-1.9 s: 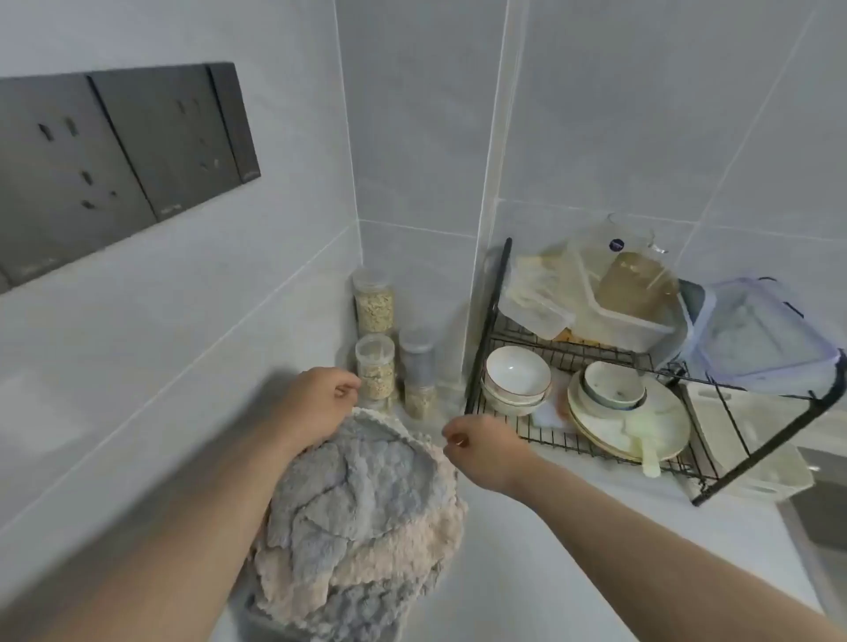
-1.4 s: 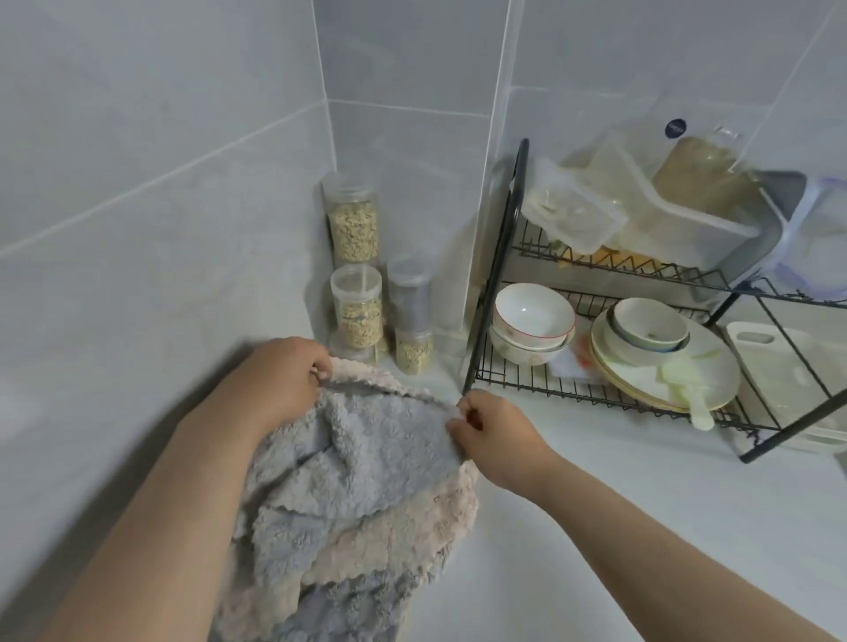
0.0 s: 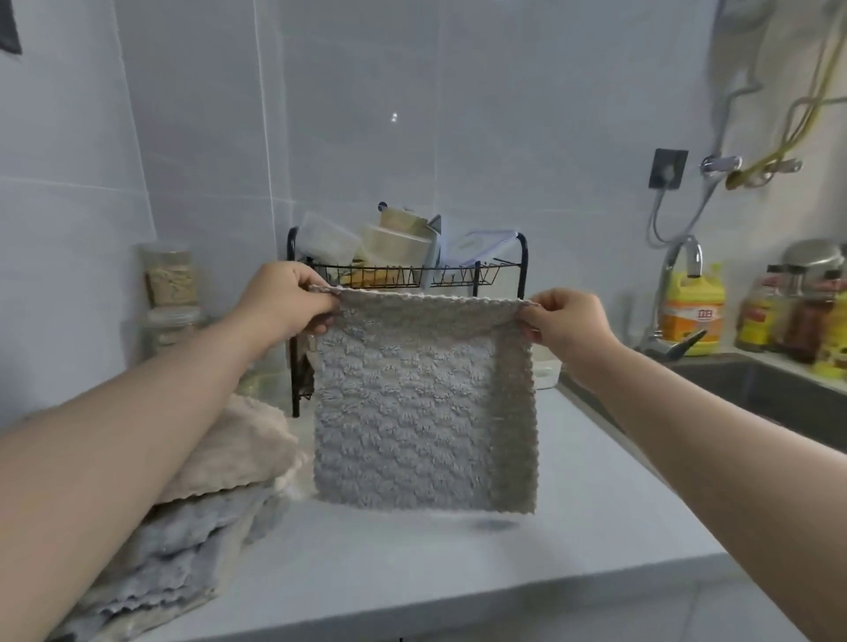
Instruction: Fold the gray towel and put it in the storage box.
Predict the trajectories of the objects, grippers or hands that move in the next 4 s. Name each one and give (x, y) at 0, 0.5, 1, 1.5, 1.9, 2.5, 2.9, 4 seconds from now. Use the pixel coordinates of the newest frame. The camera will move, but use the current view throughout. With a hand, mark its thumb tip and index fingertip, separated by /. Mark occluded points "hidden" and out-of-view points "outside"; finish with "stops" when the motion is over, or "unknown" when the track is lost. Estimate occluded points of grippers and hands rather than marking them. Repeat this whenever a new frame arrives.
gray towel: (426, 404) (432, 379) (437, 505) (438, 498) (435, 501) (434, 491) (445, 496) (454, 539)
left hand: (335, 308)/(330, 303) (341, 367)/(340, 359) (351, 540)/(333, 562) (399, 564)/(385, 483) (368, 421)/(359, 407) (361, 429)/(356, 424) (355, 442)/(359, 439) (342, 531)/(346, 553)
right hand: (519, 310)/(523, 316) (534, 355)/(532, 351) (568, 522)/(554, 524) (505, 524)/(502, 478) (487, 422)/(488, 408) (489, 400)/(489, 397) (530, 428)/(521, 425) (567, 525)/(559, 534)

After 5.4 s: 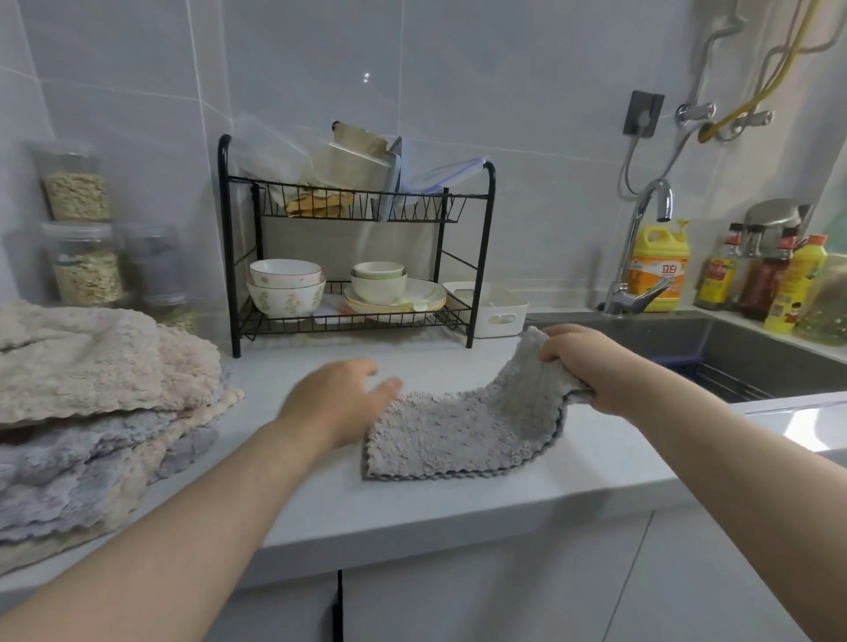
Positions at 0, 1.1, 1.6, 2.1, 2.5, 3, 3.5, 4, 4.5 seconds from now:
gray towel: (483, 426) (409, 395) (405, 419) (402, 391) (406, 406) (406, 401) (408, 392) (405, 392) (418, 344)
left hand: (398, 377)/(376, 363) (305, 381)/(292, 410) (374, 409)/(377, 399) (372, 390)/(379, 378) (357, 407)/(370, 382) (378, 406)/(370, 367) (377, 405)/(361, 371) (372, 386)/(361, 364) (383, 345)/(379, 310)
right hand: (548, 359)/(528, 346) (375, 437)/(362, 422) (469, 387)/(486, 376) (436, 395)/(429, 379) (455, 410)/(442, 399) (434, 403)/(446, 370) (440, 396)/(448, 370) (439, 395)/(443, 367) (466, 356)/(465, 337)

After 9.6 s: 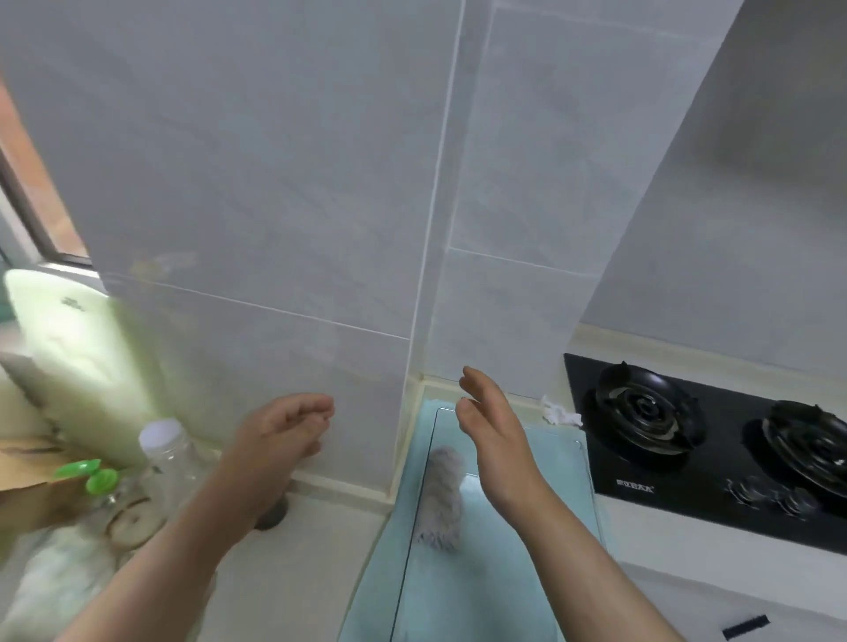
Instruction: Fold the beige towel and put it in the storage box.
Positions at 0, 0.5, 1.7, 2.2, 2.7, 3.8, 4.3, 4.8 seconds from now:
left hand: (333, 418)/(337, 405) outside unknown
right hand: (461, 397)/(463, 362) (472, 548)/(421, 487) unknown

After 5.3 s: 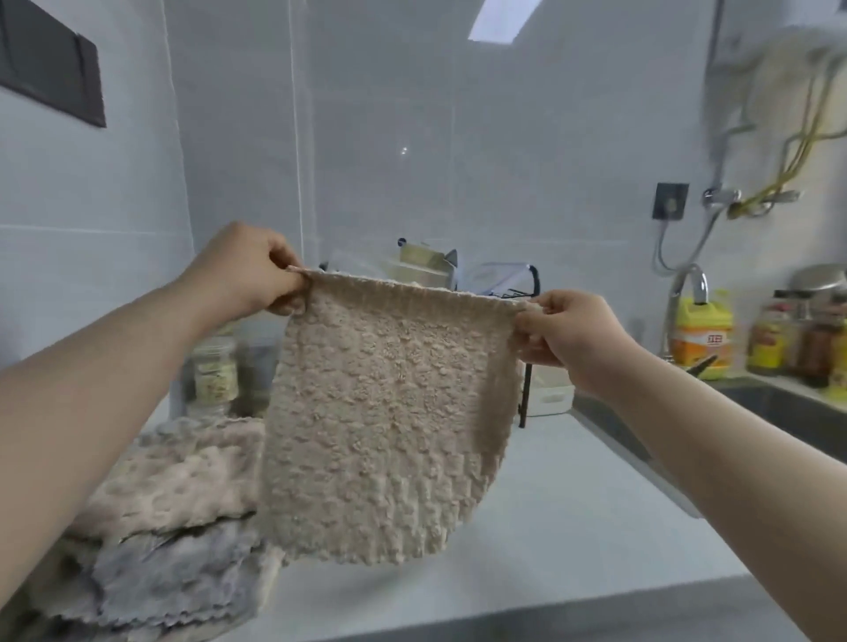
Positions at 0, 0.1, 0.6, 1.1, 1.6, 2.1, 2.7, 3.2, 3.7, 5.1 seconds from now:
beige towel: (390, 417) (425, 415) (459, 384) (458, 523) (451, 514) (454, 528) (456, 518) (466, 523) (470, 541) (467, 537)
left hand: (303, 279)/(302, 280) (328, 303)/(332, 299) (373, 381)/(375, 381) (389, 562)/(372, 576) (427, 599)/(419, 509) (370, 448)/(372, 455) (365, 442)/(375, 441) (353, 472)/(367, 474) (347, 558)/(365, 566) (424, 575)/(404, 494)
right hand: (517, 324)/(520, 321) (527, 327)/(531, 324) (546, 357)/(547, 358) (589, 537)/(573, 550) (508, 547)/(504, 489) (512, 443)/(492, 433) (525, 429)/(526, 431) (558, 459)/(566, 467) (593, 554)/(591, 555) (545, 502)/(549, 509)

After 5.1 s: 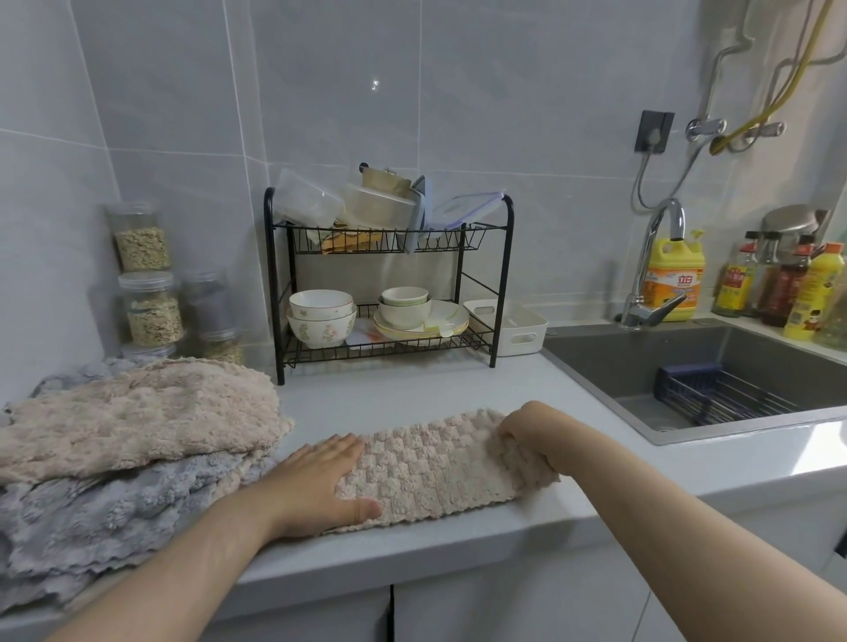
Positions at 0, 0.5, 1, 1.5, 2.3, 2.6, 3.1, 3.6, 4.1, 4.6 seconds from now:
beige towel: (430, 470) (459, 469) (484, 460) (431, 475) (425, 453) (434, 470) (426, 470) (410, 431) (423, 435) (427, 440)
left hand: (383, 508)/(367, 432) (452, 488)/(436, 436) (454, 433)/(435, 404) (320, 449)/(334, 441) (318, 444)/(338, 429) (419, 437)/(420, 398) (428, 434)/(411, 402) (395, 430)/(395, 414) (387, 423)/(398, 419) (377, 437)/(385, 414)
right hand: (511, 435)/(516, 441) (527, 429)/(533, 406) (556, 393)/(561, 369) (421, 403)/(426, 407) (393, 451)/(375, 442) (455, 426)/(445, 411) (453, 453)/(468, 458) (437, 434)/(438, 417) (452, 436)/(442, 418) (463, 446)/(444, 424)

